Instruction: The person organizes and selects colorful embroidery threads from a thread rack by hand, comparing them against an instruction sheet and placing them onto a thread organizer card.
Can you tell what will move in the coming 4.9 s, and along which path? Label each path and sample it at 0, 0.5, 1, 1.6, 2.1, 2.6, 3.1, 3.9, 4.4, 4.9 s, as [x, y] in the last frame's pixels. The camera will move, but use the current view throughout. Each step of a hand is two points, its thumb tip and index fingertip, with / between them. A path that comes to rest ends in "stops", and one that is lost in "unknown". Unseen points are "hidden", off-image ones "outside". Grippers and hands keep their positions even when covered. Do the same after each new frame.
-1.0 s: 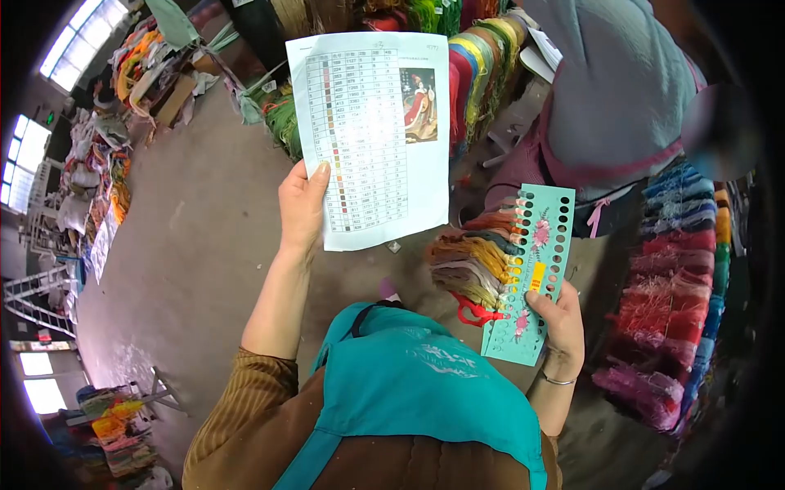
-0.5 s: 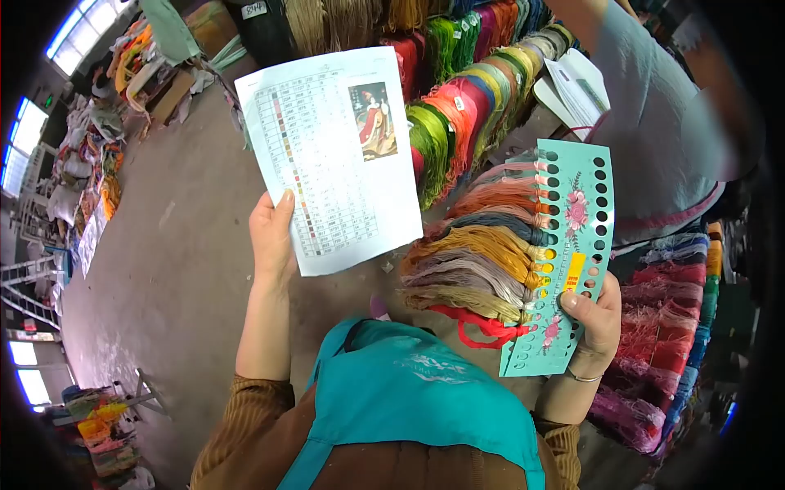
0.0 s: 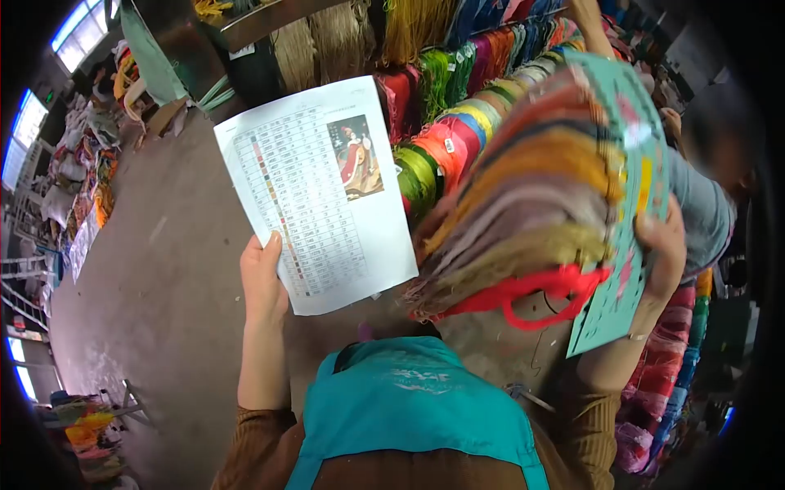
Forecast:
printed instruction sheet: [319, 194] [331, 192] [316, 200] [310, 208] [326, 196] [326, 215] [331, 230] [330, 230] [322, 231] [337, 222]
teal organizer card with threads: [623, 202] [611, 64] [505, 129] [502, 116] [507, 113] [512, 117] [511, 117] [523, 120] stops
left hand: [276, 235]/[284, 223] [291, 235]/[295, 224] [281, 240]/[283, 233] [278, 245]/[279, 243] [289, 241]/[293, 235] [279, 251]/[276, 247] [284, 258]/[275, 251] [290, 262]/[258, 245] [264, 270]/[248, 246] unknown
right hand: [644, 221]/[629, 177] [632, 38]/[616, 14] [514, 131]/[502, 128] [510, 116]/[504, 119] [515, 109]/[508, 110] [523, 112]/[515, 114] [526, 110]/[516, 113] [447, 187]/[433, 173] [382, 239]/[360, 226] outside

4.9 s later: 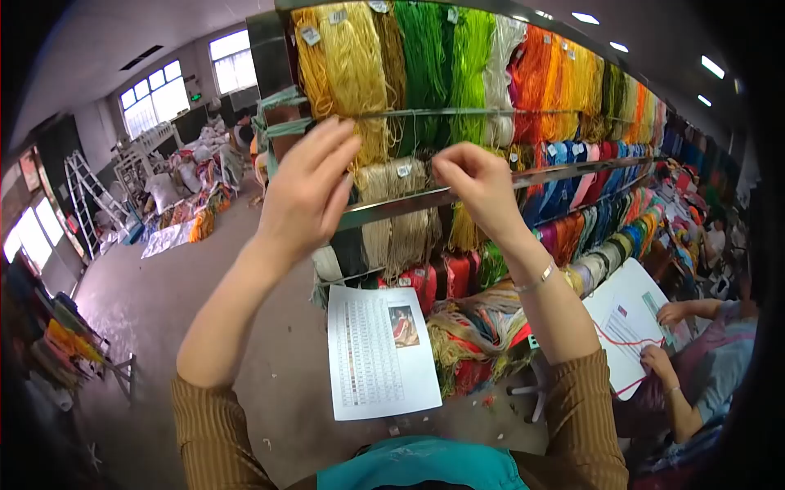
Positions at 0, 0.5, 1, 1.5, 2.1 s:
golden-olive thread strand: hidden [396, 57] [395, 21] [409, 19] [475, 240]
left hand: [345, 176]/[356, 141] [365, 32]/[375, 1] [363, 26]/outside [360, 31]/outside [374, 31]/[383, 6]
right hand: [441, 164]/[438, 167] [400, 35]/[411, 30] [406, 28]/[406, 29] [419, 25]/[418, 27] [539, 391]/[539, 398]

